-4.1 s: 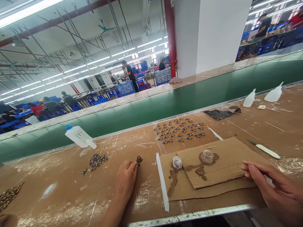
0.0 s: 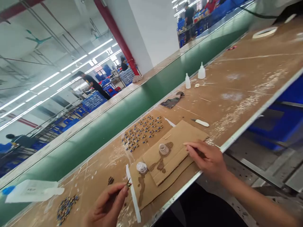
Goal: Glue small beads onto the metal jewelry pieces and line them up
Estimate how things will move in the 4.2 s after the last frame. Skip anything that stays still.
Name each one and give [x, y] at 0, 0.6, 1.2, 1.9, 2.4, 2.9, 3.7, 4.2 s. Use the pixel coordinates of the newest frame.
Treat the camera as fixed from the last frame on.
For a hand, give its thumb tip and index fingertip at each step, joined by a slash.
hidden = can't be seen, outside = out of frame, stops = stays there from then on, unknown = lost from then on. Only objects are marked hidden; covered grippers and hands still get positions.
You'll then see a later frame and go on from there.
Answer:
blue and gold metal jewelry piece: [129, 183] [161, 144] [164, 143] [160, 147] [118, 210] [124, 204] stops
left hand: [126, 190]/[123, 186] [159, 147]/[159, 148] [163, 144]/[162, 147] [159, 151]/[157, 153] [118, 215]/[114, 218] [123, 209]/[121, 211] [125, 205]/[122, 210] [125, 204]/[123, 210]
right hand: [190, 147]/[185, 147] [193, 143]/[187, 143] [195, 143]/[189, 143] [194, 143]/[189, 143] [190, 149]/[186, 147] [186, 152]/[182, 149] stops

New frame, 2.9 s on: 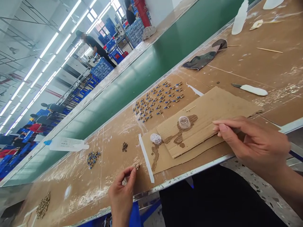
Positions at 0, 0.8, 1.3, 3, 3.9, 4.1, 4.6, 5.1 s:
blue and gold metal jewelry piece: [136, 166] [137, 166] [138, 167] [178, 209] hidden hidden hidden hidden
small dark ring bead: [139, 166] [138, 166] [139, 166] [180, 202] hidden hidden hidden hidden
left hand: [136, 171]/[134, 170] [137, 168]/[134, 170] [137, 167]/[136, 170] [173, 214]/[177, 215] [128, 133]/[129, 135] [116, 149]/[119, 150] [120, 157]/[125, 158] [132, 168]/[137, 170]
right hand: [219, 127]/[215, 123] [221, 126]/[214, 123] [221, 126]/[215, 123] [187, 211]/[179, 210] [218, 133]/[211, 127] [217, 133]/[211, 127] [217, 134]/[211, 127] [215, 134]/[207, 129]

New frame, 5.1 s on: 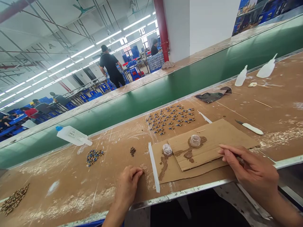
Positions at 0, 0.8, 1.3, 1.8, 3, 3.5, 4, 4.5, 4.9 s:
blue and gold metal jewelry piece: hidden hidden hidden [102, 163] [201, 132] [204, 131] [208, 130] [144, 170] [144, 171]
left hand: [141, 171]/[143, 175] [138, 176]/[142, 172] [91, 165]/[89, 165] [101, 166]/[101, 166] [201, 132]/[197, 134] [205, 131]/[200, 134] [210, 131]/[203, 134] [146, 173]/[138, 174] [146, 173]/[140, 175]

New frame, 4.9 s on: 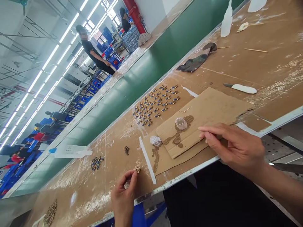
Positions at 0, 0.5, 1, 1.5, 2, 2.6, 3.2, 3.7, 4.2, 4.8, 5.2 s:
blue and gold metal jewelry piece: [137, 170] [138, 170] [139, 170] [140, 169] [140, 169] [167, 199] [174, 208] [174, 208] [166, 203] [140, 130] hidden
small dark ring bead: [140, 169] [140, 169] [140, 169] [141, 169] [140, 168] [168, 195] [177, 204] [177, 203] hidden hidden hidden
left hand: [138, 173]/[135, 174] [138, 172]/[136, 173] [139, 172]/[137, 173] [140, 169]/[139, 172] [140, 170]/[139, 173] [162, 203]/[163, 202] [169, 210]/[172, 216] [172, 214]/[173, 215] [156, 207]/[160, 209] [136, 129]/[136, 131] [130, 128]/[127, 125]
right hand: [206, 134]/[199, 129] [205, 134]/[197, 129] [205, 134]/[197, 129] [207, 133]/[199, 128] [209, 134]/[201, 129] [176, 198]/[170, 194] [182, 211]/[174, 209] [180, 211]/[173, 210] [180, 205]/[171, 199] [204, 137]/[197, 132] [205, 138]/[197, 132]

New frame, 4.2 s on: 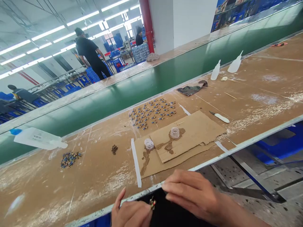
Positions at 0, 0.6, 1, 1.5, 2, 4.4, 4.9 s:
blue and gold metal jewelry piece: [152, 203] [135, 132] hidden hidden hidden hidden hidden
left hand: [142, 206]/[145, 209] [131, 130]/[130, 132] [124, 127]/[122, 124] [125, 143]/[125, 145] [117, 180]/[126, 169] [69, 167]/[66, 163] [70, 167]/[66, 164]
right hand: [172, 197]/[165, 191] [196, 145]/[192, 139] [196, 145]/[191, 140] [195, 145]/[191, 141] [194, 146]/[189, 142] unknown

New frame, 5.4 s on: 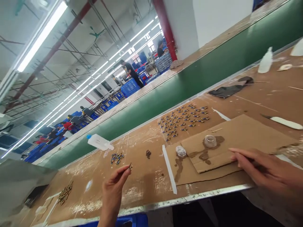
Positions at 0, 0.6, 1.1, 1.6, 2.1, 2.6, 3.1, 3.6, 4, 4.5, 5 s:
blue and gold metal jewelry piece: [130, 166] [190, 145] [218, 130] [221, 130] [221, 131] [195, 140] [160, 172] [154, 174] [156, 178] [158, 176] [162, 171]
left hand: [129, 171]/[128, 167] [194, 149]/[184, 145] [219, 131]/[214, 134] [224, 131]/[216, 134] [225, 131]/[216, 135] [198, 143]/[189, 144] [162, 176]/[157, 176] [154, 177]/[151, 176] [154, 182]/[153, 179] [156, 180]/[155, 178] [161, 172]/[158, 174]

